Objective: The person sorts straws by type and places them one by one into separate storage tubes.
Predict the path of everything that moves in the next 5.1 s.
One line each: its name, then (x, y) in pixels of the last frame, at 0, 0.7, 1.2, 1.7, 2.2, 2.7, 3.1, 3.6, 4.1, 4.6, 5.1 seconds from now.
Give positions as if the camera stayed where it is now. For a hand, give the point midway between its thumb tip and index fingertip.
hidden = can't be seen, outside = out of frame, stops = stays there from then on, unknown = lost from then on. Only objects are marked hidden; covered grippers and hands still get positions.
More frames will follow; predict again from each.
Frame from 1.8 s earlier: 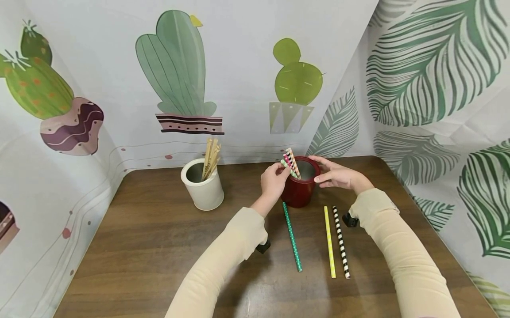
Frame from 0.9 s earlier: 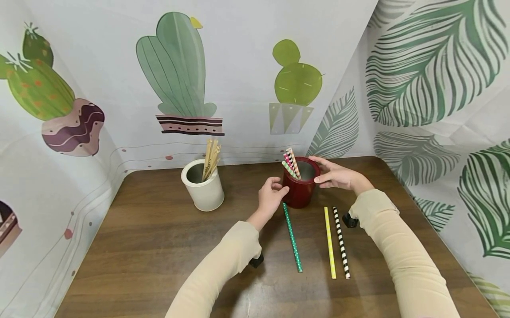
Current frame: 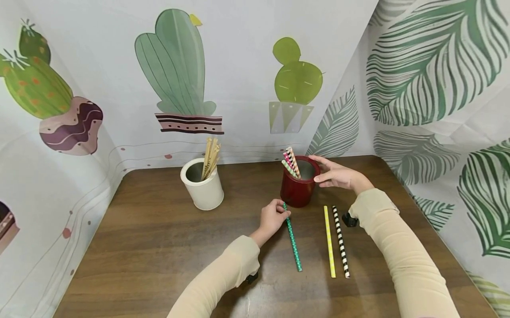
green polka-dot straw: (292, 237) (292, 237) (291, 236) (289, 231) (286, 212) (281, 179) (275, 167) (270, 159) (273, 158) (281, 159) (285, 162)
left hand: (288, 209) (289, 215) (288, 218) (286, 210) (280, 191) (269, 160) (261, 150) (257, 149) (264, 148) (274, 149) (282, 156)

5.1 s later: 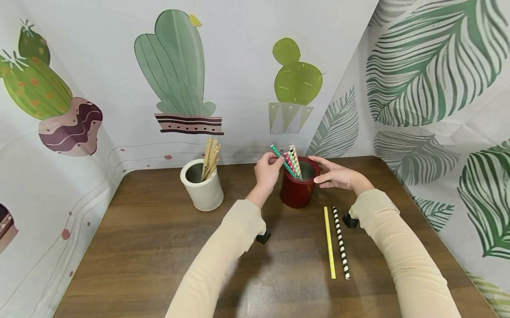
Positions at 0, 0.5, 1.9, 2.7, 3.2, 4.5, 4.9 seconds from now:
left hand: (282, 157) (287, 161) (293, 171) stops
right hand: (313, 168) (314, 168) (314, 168) (315, 169) (331, 187) (335, 215) (335, 213)

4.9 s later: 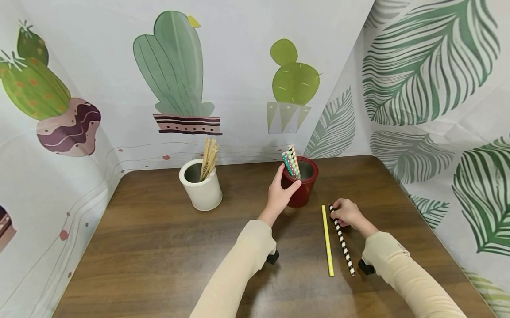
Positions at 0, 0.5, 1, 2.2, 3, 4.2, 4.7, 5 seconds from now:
black-and-white striped straw: (342, 240) (337, 223) (339, 201) (331, 148) (316, 156) (308, 164) stops
right hand: (333, 212) (336, 195) (342, 172) (354, 130) (329, 142) (312, 158) (322, 159) (325, 167)

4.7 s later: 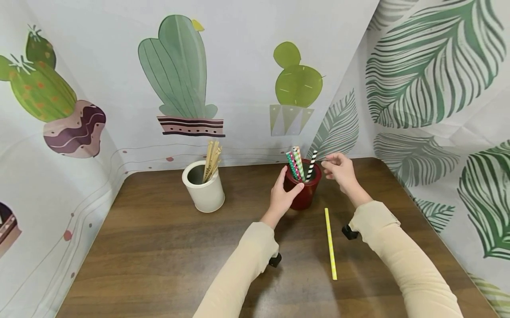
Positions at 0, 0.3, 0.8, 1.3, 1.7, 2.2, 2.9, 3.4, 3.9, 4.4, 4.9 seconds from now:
yellow straw: (331, 244) (331, 244) (331, 244) (331, 244) (331, 244) (333, 243) (333, 236) (339, 214) (341, 188) (339, 163) (333, 149)
right hand: (325, 161) (328, 169) (328, 190) (329, 205) (329, 213) (328, 215) (329, 206) (341, 183) (350, 158) (358, 135) (357, 128)

